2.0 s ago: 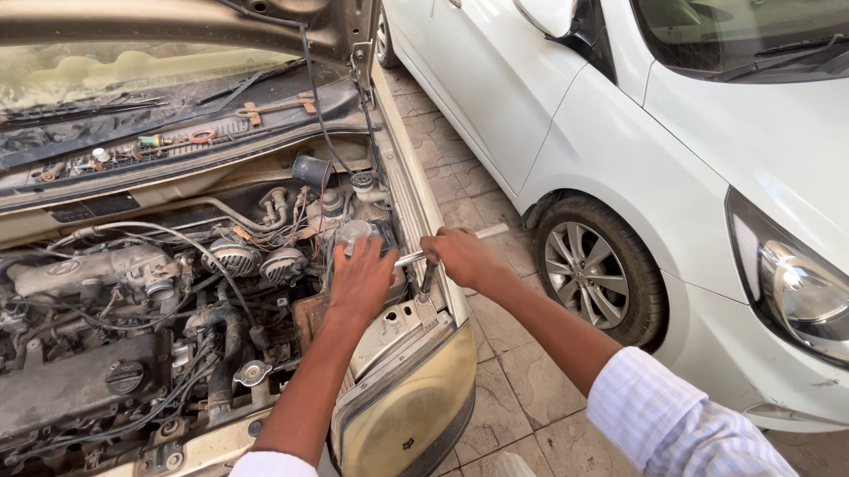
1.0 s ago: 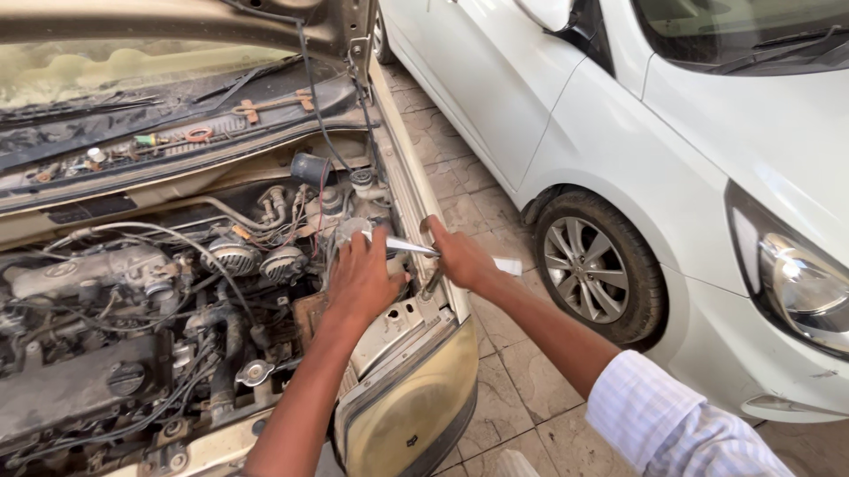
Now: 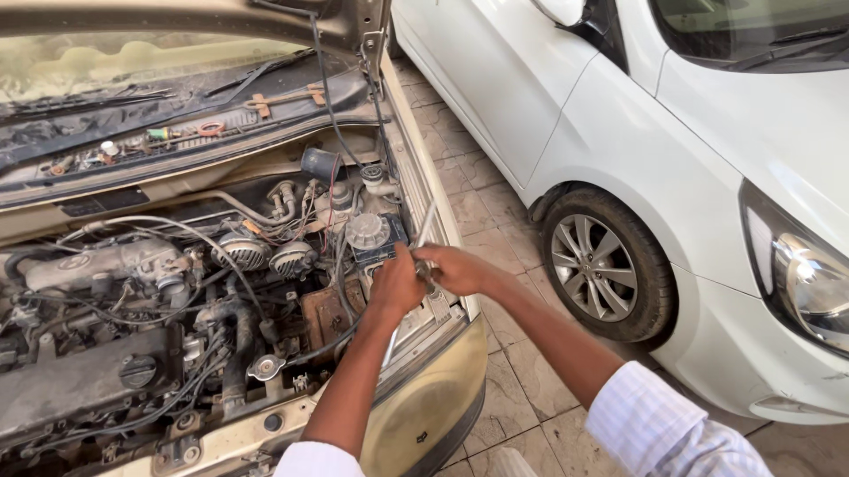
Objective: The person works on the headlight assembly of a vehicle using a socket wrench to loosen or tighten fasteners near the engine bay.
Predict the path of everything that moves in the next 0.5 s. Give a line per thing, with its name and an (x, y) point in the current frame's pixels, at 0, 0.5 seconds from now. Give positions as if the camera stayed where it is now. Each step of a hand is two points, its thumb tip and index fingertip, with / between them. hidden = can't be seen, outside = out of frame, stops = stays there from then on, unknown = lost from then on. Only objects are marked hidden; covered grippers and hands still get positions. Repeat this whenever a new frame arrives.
right hand: (428, 277)/(410, 259) (470, 282)/(464, 265)

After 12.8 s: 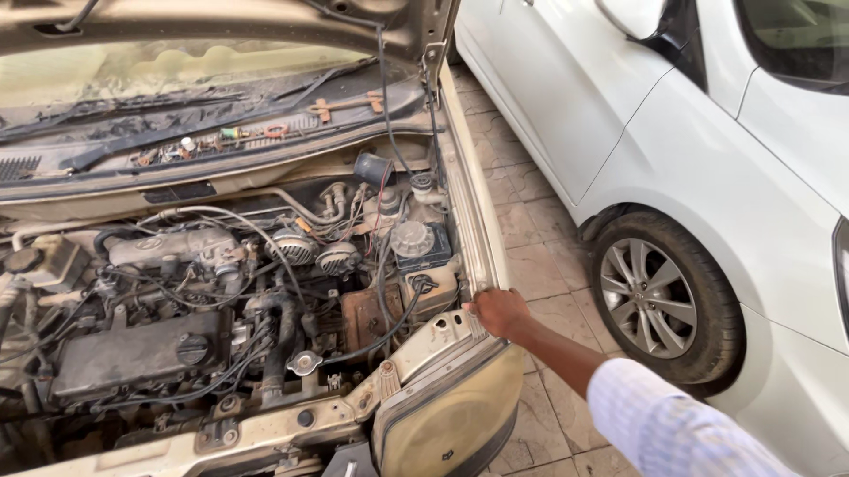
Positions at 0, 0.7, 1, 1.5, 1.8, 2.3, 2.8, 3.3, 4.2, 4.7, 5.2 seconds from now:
chrome T-handle socket wrench: hidden (436, 276) (458, 264) (463, 266) (462, 266) (461, 266) (471, 263) (472, 267) (481, 259) (482, 257) (489, 268)
right hand: (469, 303)/(482, 307) (457, 290)/(468, 270) (478, 271)/(490, 262) (481, 273)/(494, 265) (480, 275)/(492, 266) (477, 273)/(487, 261) (479, 271)/(495, 264) (483, 275)/(500, 278) (502, 260)/(491, 220) (491, 264)/(516, 269) (485, 269)/(490, 295)

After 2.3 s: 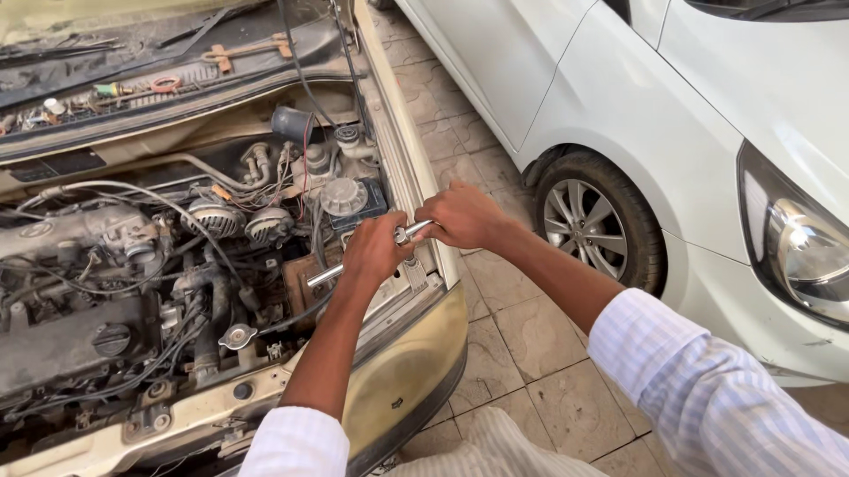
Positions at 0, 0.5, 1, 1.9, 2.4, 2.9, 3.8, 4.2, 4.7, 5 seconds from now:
chrome T-handle socket wrench: (401, 235) (412, 231) (414, 235) (423, 226) (422, 223) (432, 234) (417, 221) (420, 237) (413, 198) (420, 224)
left hand: (419, 243)/(406, 226) (418, 243)/(409, 225) (400, 238)/(362, 212) (430, 241)/(430, 220) (406, 236)/(395, 208) (444, 221)/(438, 226) (395, 221)/(385, 196) (424, 203)/(410, 200) (429, 216)/(427, 211) (440, 216)/(430, 200)
right hand: (417, 240)/(427, 228) (419, 238)/(437, 230) (425, 242)/(444, 244) (442, 225)/(428, 184) (432, 230)/(458, 233) (427, 236)/(435, 262) (411, 230)/(442, 235) (424, 239)/(431, 256) (422, 197)/(399, 193) (384, 262)/(357, 236)

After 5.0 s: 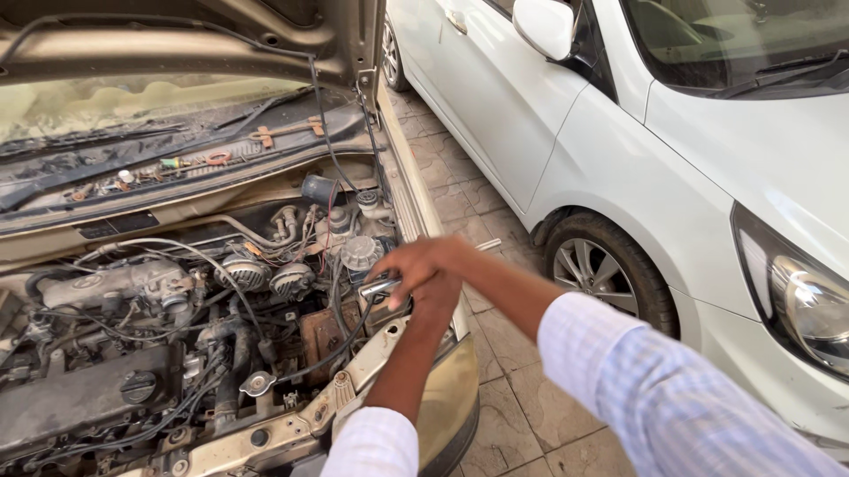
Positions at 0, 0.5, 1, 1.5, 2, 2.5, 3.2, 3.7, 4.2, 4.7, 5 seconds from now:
chrome T-handle socket wrench: (431, 268) (405, 269) (422, 278) (427, 269) (430, 269) (433, 269) (442, 274) (426, 285) (425, 273) (427, 267) (438, 260)
left hand: (450, 261)/(441, 246) (465, 297)/(458, 274) (410, 316)/(393, 291) (379, 258)/(375, 249) (433, 246)/(432, 239) (460, 268)/(469, 257) (475, 301)/(479, 290) (401, 323)/(423, 309) (382, 280)/(384, 274) (433, 266)/(427, 257) (439, 265)/(437, 258)
right hand: (398, 301)/(373, 278) (391, 257)/(374, 258) (418, 247)/(440, 258) (435, 261)/(452, 290) (405, 291)/(403, 295) (468, 308)/(481, 315) (409, 279)/(400, 262) (415, 264)/(441, 273) (428, 283)/(444, 283) (417, 312)/(410, 311) (468, 275)/(473, 273)

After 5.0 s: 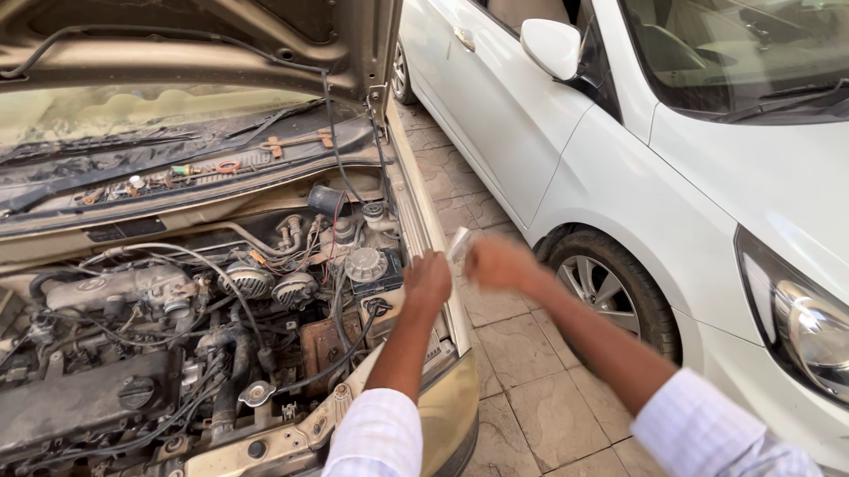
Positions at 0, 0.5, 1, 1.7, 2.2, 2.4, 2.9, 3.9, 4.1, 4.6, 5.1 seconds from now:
chrome T-handle socket wrench: (442, 268) (433, 284) (434, 290) (429, 287) (426, 288) (429, 287) (432, 284) (435, 290) (439, 297) (438, 295) (424, 292)
left hand: (443, 272)/(440, 265) (457, 275)/(452, 263) (466, 322)/(462, 303) (388, 314)/(384, 304) (383, 258)/(382, 256) (426, 255)/(420, 246) (486, 265)/(485, 267) (497, 283)/(494, 279) (519, 323)/(509, 311) (410, 362)/(398, 344) (352, 269)/(345, 302)
right hand: (471, 283)/(476, 281) (391, 302)/(351, 304) (399, 265)/(383, 262) (449, 261)/(477, 280) (457, 308)/(461, 340) (444, 317)/(436, 340) (388, 289)/(367, 312) (368, 326)/(340, 316) (368, 297)/(348, 280) (421, 258)/(451, 276) (425, 287)/(438, 293)

